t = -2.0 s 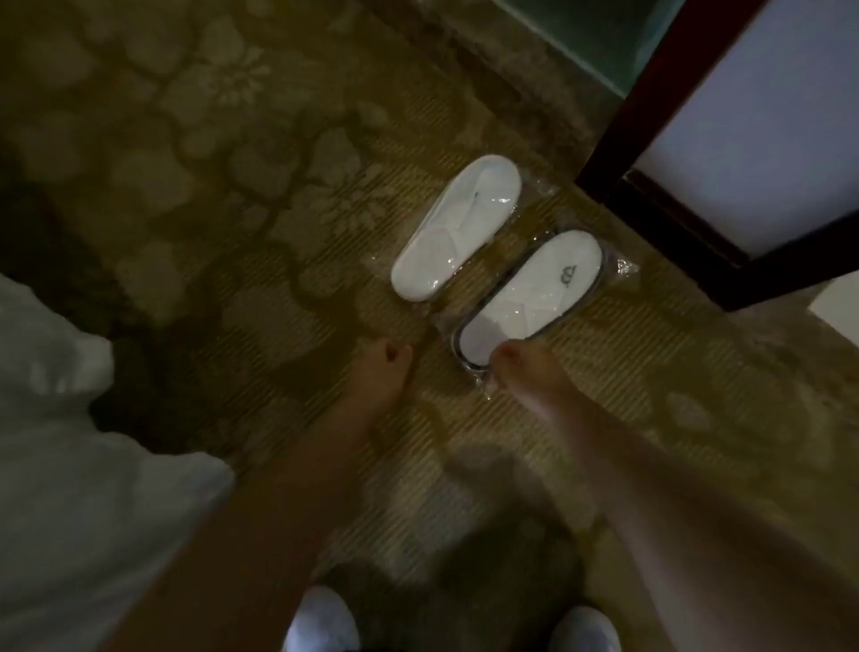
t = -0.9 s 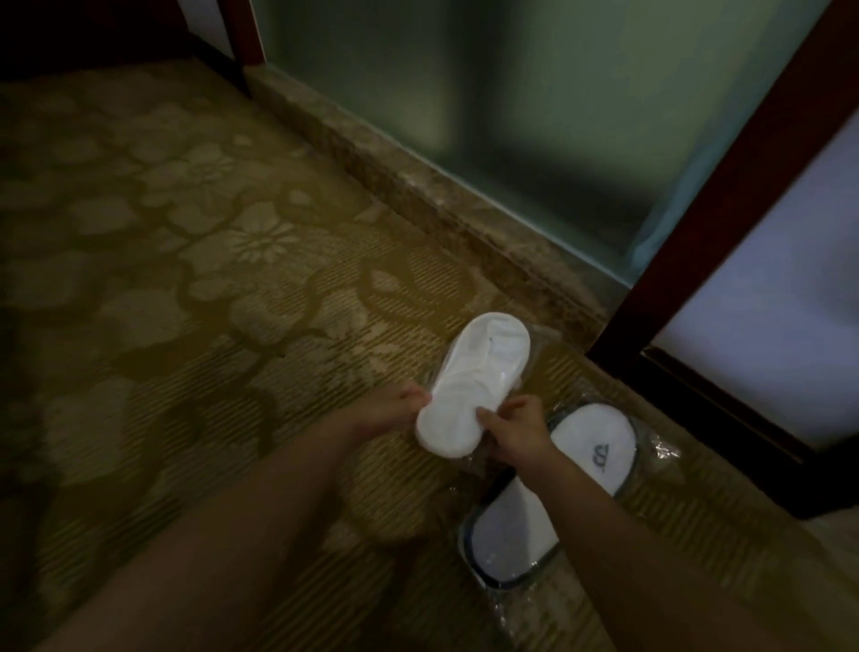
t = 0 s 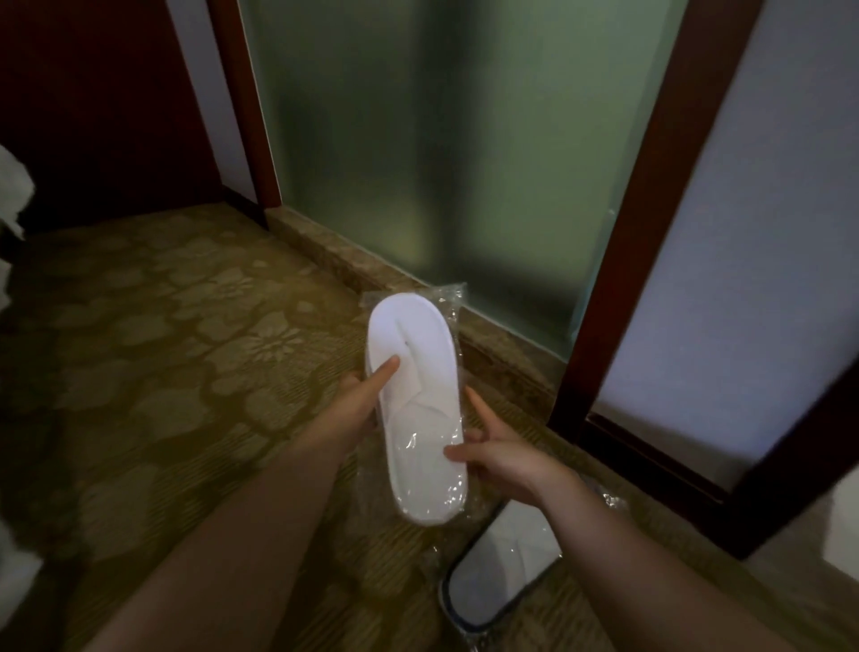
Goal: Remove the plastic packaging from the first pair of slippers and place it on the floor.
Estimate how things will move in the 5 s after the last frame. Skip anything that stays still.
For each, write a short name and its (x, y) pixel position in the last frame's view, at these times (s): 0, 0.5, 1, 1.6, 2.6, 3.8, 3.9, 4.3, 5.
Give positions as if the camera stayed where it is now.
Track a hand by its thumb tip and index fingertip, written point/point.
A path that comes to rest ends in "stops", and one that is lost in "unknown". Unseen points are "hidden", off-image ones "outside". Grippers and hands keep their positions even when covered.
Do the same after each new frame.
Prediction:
white slipper with folded strap: (417, 406) (391, 437) (357, 465) (327, 491) (338, 501) (367, 505) (373, 500) (384, 488) (373, 498)
clear plastic wrapper: (417, 406) (391, 434) (359, 463) (332, 489) (342, 498) (376, 494) (379, 492) (391, 482) (378, 494)
left hand: (403, 356)/(381, 375) (389, 392)/(385, 388) (373, 410)/(378, 418) (353, 436)/(355, 440) (377, 443)/(368, 450) (373, 479)/(385, 474) (376, 476)/(387, 471) (380, 471)/(392, 467) (369, 473)/(386, 471)
right hand: (443, 462)/(464, 393) (485, 393)/(512, 349) (489, 393)/(494, 353) (470, 426)/(468, 382) (484, 397)/(480, 408) (505, 395)/(498, 409) (515, 397)/(508, 408) (522, 393)/(514, 397) (450, 434)/(452, 423)

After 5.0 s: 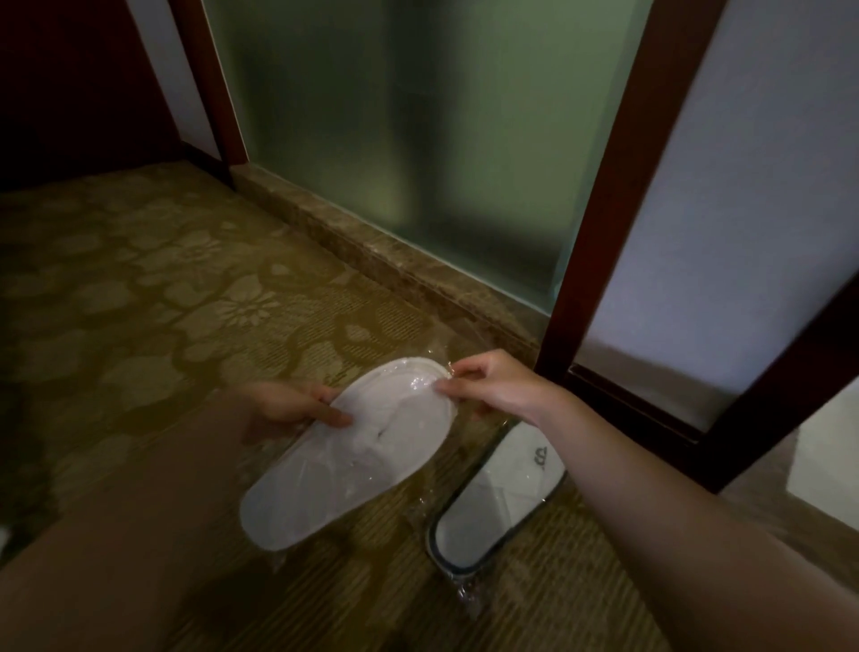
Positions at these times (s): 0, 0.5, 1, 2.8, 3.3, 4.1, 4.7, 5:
white slipper with folded strap: (354, 452) (401, 393) (429, 348) (515, 333) (511, 349) (469, 354) (417, 440) (429, 447)
white slipper with flower logo: hidden hidden hidden (469, 339) (467, 360) (467, 394) hidden hidden
clear plastic wrapper: (360, 448) (406, 390) (431, 354) (372, 374) (398, 399) (408, 387) stops
left hand: (350, 429)/(368, 426) (348, 398)/(322, 371) (327, 331)/(327, 354) (327, 409)/(336, 414) (379, 447)/(382, 456) (361, 394)/(363, 406) (467, 396)/(433, 355) (454, 382)/(448, 377)
right hand: (432, 385)/(434, 375) (483, 362)/(479, 373) (532, 362)/(524, 366) (586, 385)/(581, 397) (587, 392)/(581, 402) (572, 357)/(564, 362) (512, 337)/(503, 341) (507, 322)/(509, 324)

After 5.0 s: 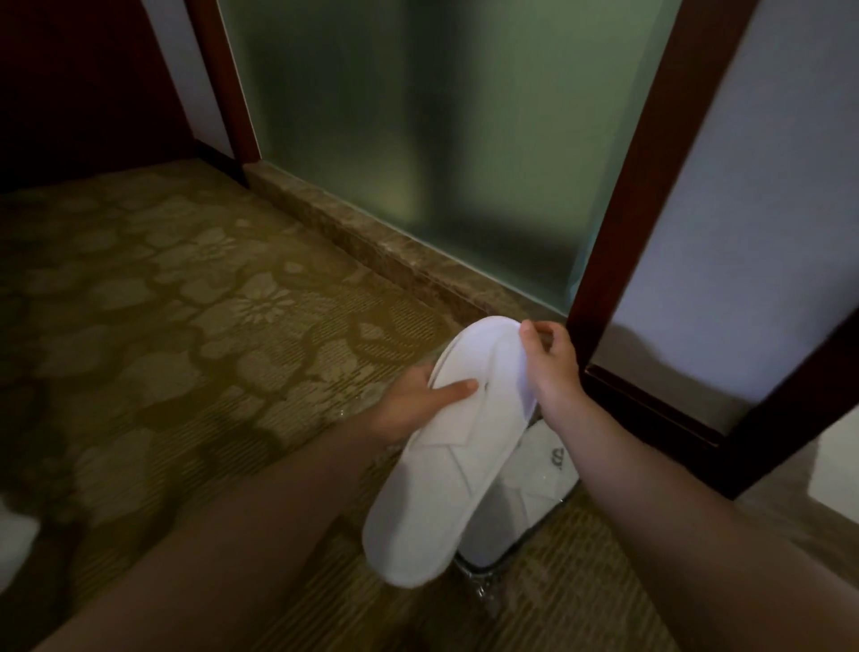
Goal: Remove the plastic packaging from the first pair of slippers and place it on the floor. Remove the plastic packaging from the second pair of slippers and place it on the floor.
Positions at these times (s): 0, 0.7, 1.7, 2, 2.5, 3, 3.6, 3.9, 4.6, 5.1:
white slipper with folded strap: (454, 446) (433, 435) (348, 506) (285, 545) (230, 596) (232, 618) (214, 618) (249, 593) stops
white slipper with flower logo: hidden (438, 335) (275, 443) (228, 473) (210, 486) (220, 499) stops
left hand: (476, 381)/(468, 376) (425, 347)/(430, 369) (288, 370)/(291, 388) (241, 404)/(245, 416) (218, 427)/(220, 444) (233, 466)/(217, 456) (231, 481)/(213, 458) (277, 454)/(268, 448) (493, 447)/(468, 450) (528, 467)/(495, 443)
right hand: (528, 322)/(529, 324) (492, 345)/(495, 355) (414, 414)/(409, 403) (367, 446)/(363, 449) (316, 500)/(319, 499) (330, 527)/(343, 526) (309, 524)/(322, 515) (348, 491)/(351, 501) (553, 452)/(557, 465) (566, 482)/(578, 487)

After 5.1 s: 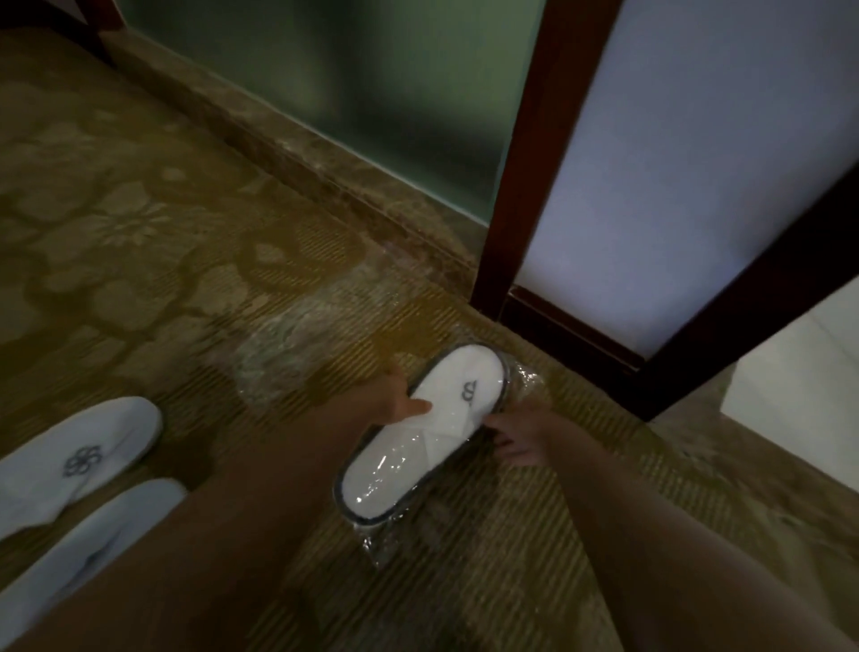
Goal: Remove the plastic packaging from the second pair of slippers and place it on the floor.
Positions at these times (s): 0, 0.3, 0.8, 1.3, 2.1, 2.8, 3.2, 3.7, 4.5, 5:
dark-trimmed white slipper: (423, 433) (425, 444) (414, 425) (306, 362) (128, 398) (101, 398) (96, 402) (126, 401) (143, 414) (142, 434)
dark-trimmed white slipper: hidden hidden hidden hidden (196, 423) (170, 424) (171, 429) (189, 427) hidden hidden
clear plastic wrapper: (423, 436) (425, 445) (413, 425) (307, 362) (139, 401) (94, 411) (91, 414) (120, 411) (142, 415) (156, 426)
left hand: (434, 404)/(403, 378) (448, 397)/(416, 393) (437, 361)/(395, 352) (315, 250)/(308, 285) (185, 248)/(202, 287) (176, 262)/(215, 313) (187, 257)/(215, 309) (201, 264)/(221, 301) (222, 295)/(234, 314) (238, 344)/(249, 341)
right hand: (474, 418)/(491, 420) (463, 419)/(470, 413) (455, 395)/(473, 396) (361, 317)/(370, 322) (319, 277)/(306, 233) (304, 291)/(296, 263) (309, 268)/(309, 261) (318, 274)/(318, 263) (372, 255)/(364, 265) (320, 309)/(336, 284)

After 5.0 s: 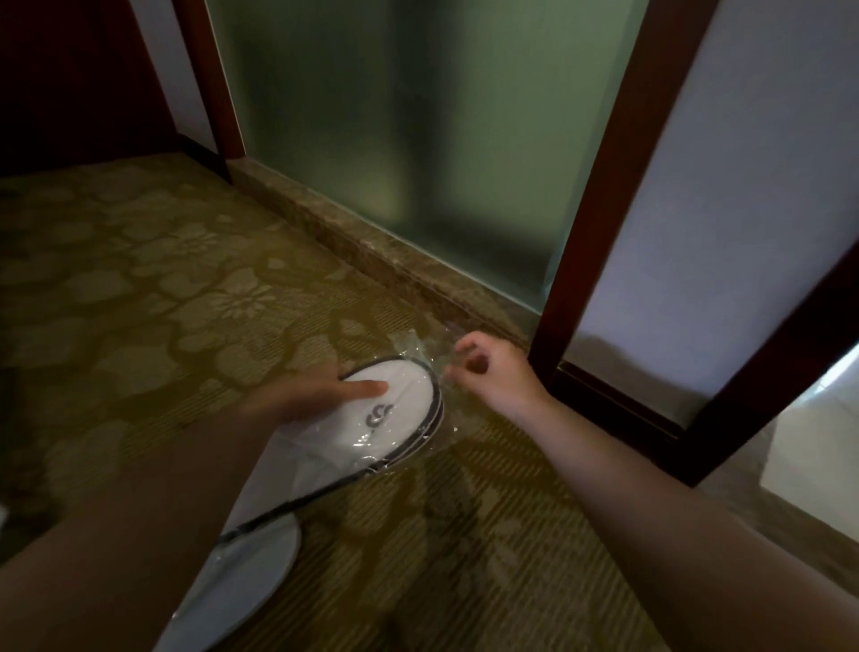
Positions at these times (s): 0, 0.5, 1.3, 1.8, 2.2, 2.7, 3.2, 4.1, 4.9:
dark-trimmed white slipper: (329, 446) (334, 441) (337, 460) (342, 461) (342, 463) (350, 468) (392, 421) (380, 430) (460, 393)
clear plastic wrapper: (338, 441) (346, 434) (354, 450) (352, 456) (353, 459) (359, 463) (391, 425) (376, 437) (417, 426)
left hand: (393, 388)/(381, 390) (394, 384)/(383, 389) (395, 406)/(383, 412) (406, 412)/(385, 415) (399, 412)/(384, 415) (397, 427)/(389, 428) (421, 393)/(403, 400) (395, 395)/(377, 408) (413, 398)/(372, 407)
right hand: (441, 368)/(448, 351) (469, 353)/(468, 365) (498, 358)/(496, 355) (437, 381)/(441, 385) (467, 370)/(455, 381) (440, 401)/(439, 400) (483, 343)/(474, 358) (466, 362)/(462, 360) (545, 336)/(550, 344)

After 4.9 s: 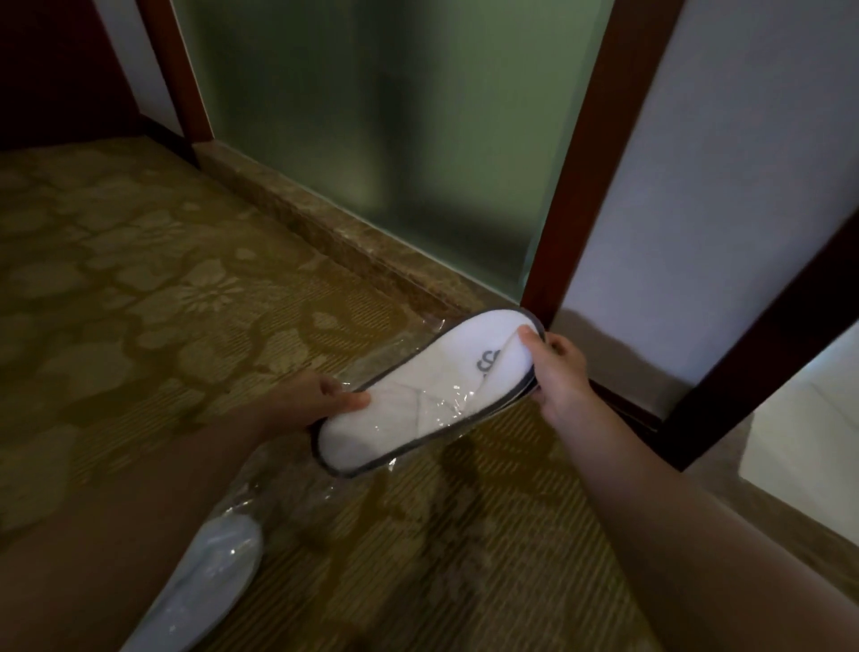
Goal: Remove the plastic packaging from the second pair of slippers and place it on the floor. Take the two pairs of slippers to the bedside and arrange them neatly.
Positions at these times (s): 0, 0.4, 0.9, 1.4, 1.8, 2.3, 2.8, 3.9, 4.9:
dark-trimmed white slipper: (429, 391) (518, 383) (536, 389) (537, 503) (534, 539) (490, 506) (422, 424) (335, 459) outside
dark-trimmed white slipper: hidden hidden (514, 419) (468, 581) (457, 617) (420, 545) (382, 473) (273, 471) hidden
clear plastic wrapper: (365, 437) (363, 435) (388, 432) (458, 443) (444, 452) stops
left hand: (377, 398)/(333, 409) (366, 403)/(338, 414) (383, 394)/(356, 417) (449, 406)/(435, 387) (463, 404)/(440, 383) (507, 409)/(507, 438) (404, 350)/(402, 370) (250, 427)/(254, 441) unknown
right hand: (518, 329)/(525, 337) (618, 365)/(612, 376) (637, 405)/(626, 420) (588, 414)/(574, 421) (580, 423)/(566, 433) (541, 396)/(532, 399) (444, 359)/(454, 373) (344, 422)/(359, 431) outside

